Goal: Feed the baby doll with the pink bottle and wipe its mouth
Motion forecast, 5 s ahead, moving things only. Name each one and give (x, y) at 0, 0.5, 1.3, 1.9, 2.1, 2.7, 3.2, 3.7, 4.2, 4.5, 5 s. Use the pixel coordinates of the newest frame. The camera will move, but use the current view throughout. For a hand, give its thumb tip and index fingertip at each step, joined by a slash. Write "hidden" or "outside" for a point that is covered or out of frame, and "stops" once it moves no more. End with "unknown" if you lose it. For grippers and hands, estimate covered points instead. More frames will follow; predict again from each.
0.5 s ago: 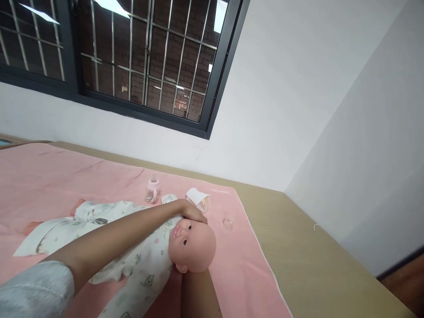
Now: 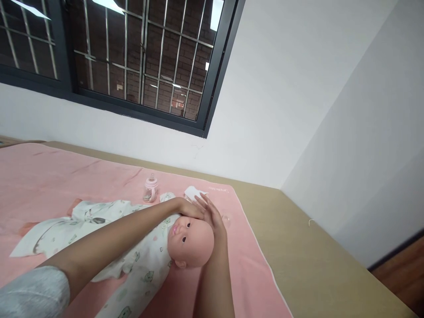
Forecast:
baby doll in white printed pajamas: (140, 247) (146, 249) (125, 238) stops
white tissue: (193, 193) (193, 193) (193, 193) (193, 193) (194, 192) (175, 246) (179, 224) (174, 208) (179, 223) (178, 226) (175, 229)
right hand: (207, 199)/(200, 194) (228, 203)/(221, 196) (199, 208)/(194, 202) (196, 207)/(197, 197) (204, 200)/(203, 191) (185, 201)/(182, 222) (189, 196)/(187, 207) (197, 190)/(193, 189) (204, 205)/(202, 206) (207, 208)/(206, 207) (207, 208)/(205, 207)

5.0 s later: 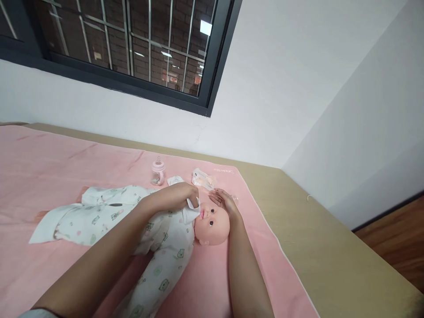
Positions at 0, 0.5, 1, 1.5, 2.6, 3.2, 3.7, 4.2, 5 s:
left hand: (177, 203)/(186, 212) (181, 207)/(186, 216) (179, 202)/(191, 212) (183, 199)/(195, 208) (179, 209)/(195, 221) (181, 210)/(190, 219) (187, 201)/(200, 211) (184, 204)/(200, 214) (180, 210)/(190, 221)

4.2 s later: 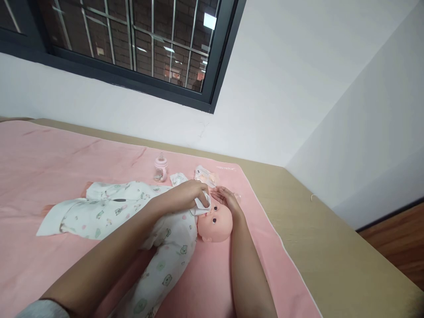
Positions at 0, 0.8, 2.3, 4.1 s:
white tissue: (201, 206) (198, 209) (195, 187) (209, 176)
left hand: (188, 201)/(204, 211) (183, 206)/(193, 218) (177, 170)/(184, 172) (154, 152)/(144, 136)
right hand: (219, 188)/(218, 187) (219, 189)/(217, 187) (193, 181)/(196, 178) (234, 198)/(249, 189)

